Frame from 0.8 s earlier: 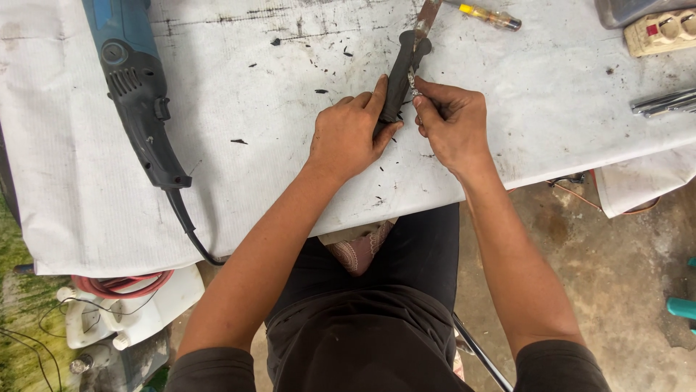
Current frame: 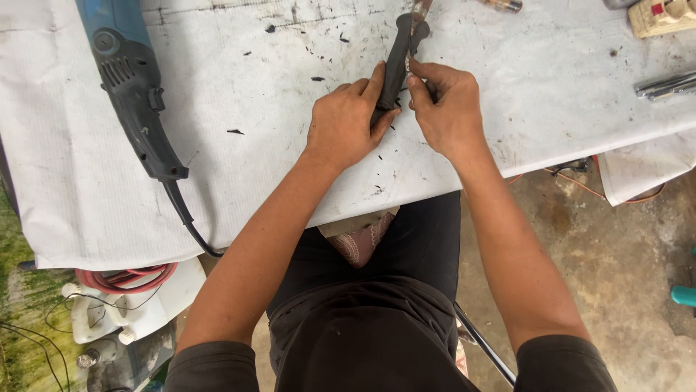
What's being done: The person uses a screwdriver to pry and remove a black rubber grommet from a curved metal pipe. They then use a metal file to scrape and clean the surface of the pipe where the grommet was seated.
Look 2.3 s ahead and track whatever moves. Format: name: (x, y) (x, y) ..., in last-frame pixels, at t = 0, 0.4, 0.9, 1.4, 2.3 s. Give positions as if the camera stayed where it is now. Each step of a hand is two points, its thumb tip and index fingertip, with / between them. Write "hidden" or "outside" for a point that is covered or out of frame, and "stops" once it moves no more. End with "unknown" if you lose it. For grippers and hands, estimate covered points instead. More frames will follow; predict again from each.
small thin metal blade tool: (410, 54) (409, 61) (410, 78) (417, 81) (408, 51)
right hand: (413, 78)/(401, 63) (406, 81)/(403, 66) (410, 97)/(407, 80) (422, 97)/(418, 80) (414, 69)/(402, 54)

